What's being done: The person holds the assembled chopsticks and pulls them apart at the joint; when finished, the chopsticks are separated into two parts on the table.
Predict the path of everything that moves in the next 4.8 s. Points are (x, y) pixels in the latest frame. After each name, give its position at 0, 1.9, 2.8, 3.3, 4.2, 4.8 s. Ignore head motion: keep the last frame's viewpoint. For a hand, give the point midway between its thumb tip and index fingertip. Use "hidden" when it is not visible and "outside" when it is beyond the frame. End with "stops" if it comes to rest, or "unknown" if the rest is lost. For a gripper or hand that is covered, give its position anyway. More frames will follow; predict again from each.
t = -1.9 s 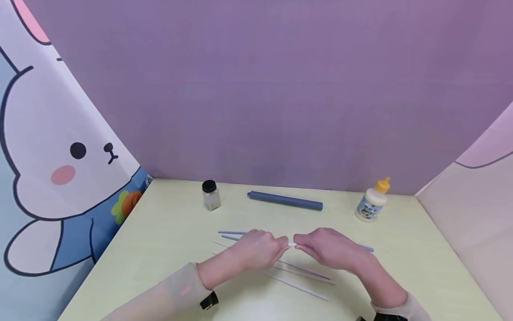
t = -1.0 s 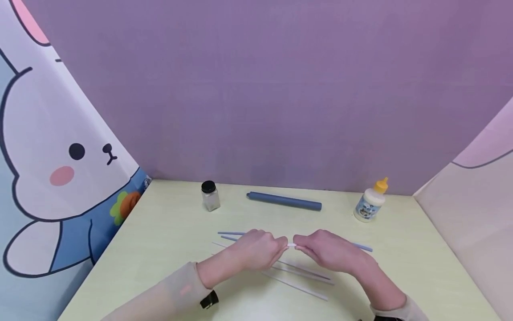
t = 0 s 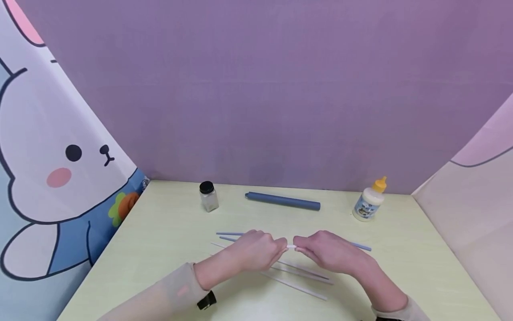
white two-piece chopstick: (291, 247) (335, 236) (356, 267) (356, 282) hidden hidden
left hand: (278, 252) (244, 246) (226, 263) (222, 270) (248, 253) (280, 261)
right hand: (301, 254) (332, 245) (354, 269) (353, 284) (327, 265) (305, 271)

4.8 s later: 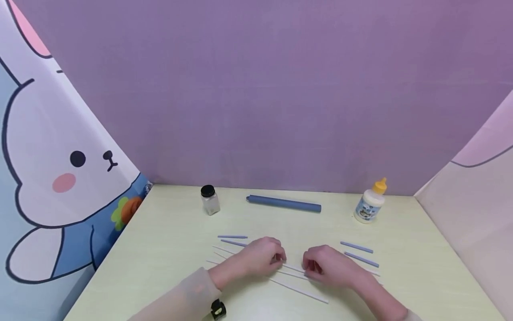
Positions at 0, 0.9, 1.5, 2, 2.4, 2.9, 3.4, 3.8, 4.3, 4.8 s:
white two-piece chopstick: (297, 270) (288, 252) (288, 249) (288, 245) (288, 246) (349, 234) (358, 264) (361, 282) (359, 290) hidden
left hand: (280, 263) (274, 258) (275, 255) (276, 252) (274, 252) (234, 241) (228, 259) (224, 275) (220, 275) (227, 267)
right hand: (305, 273) (295, 259) (291, 256) (295, 253) unknown

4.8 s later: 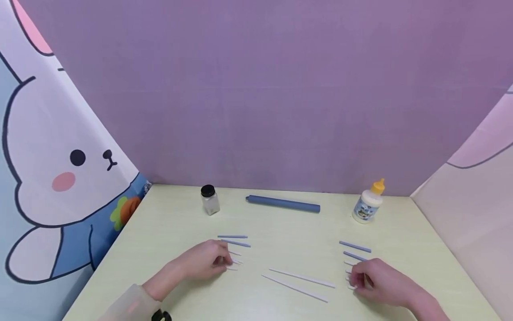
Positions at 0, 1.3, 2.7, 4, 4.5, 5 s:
white two-piece chopstick: (302, 278) (294, 245) (291, 244) (293, 248) (290, 254) (358, 234)
left hand: (227, 267) (282, 253) (278, 249) (280, 255) (274, 257) (226, 252)
right hand: (352, 289) (302, 254) (298, 250) (303, 256) unknown

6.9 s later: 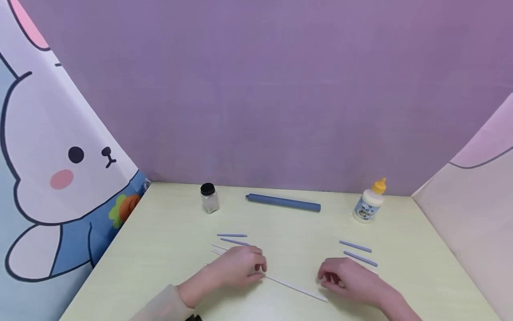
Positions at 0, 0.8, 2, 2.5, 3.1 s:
white two-piece chopstick: (293, 288) (287, 265) (290, 251) stops
left hand: (262, 275) (273, 267) (277, 256) stops
right hand: (320, 285) (298, 269) (296, 257) stops

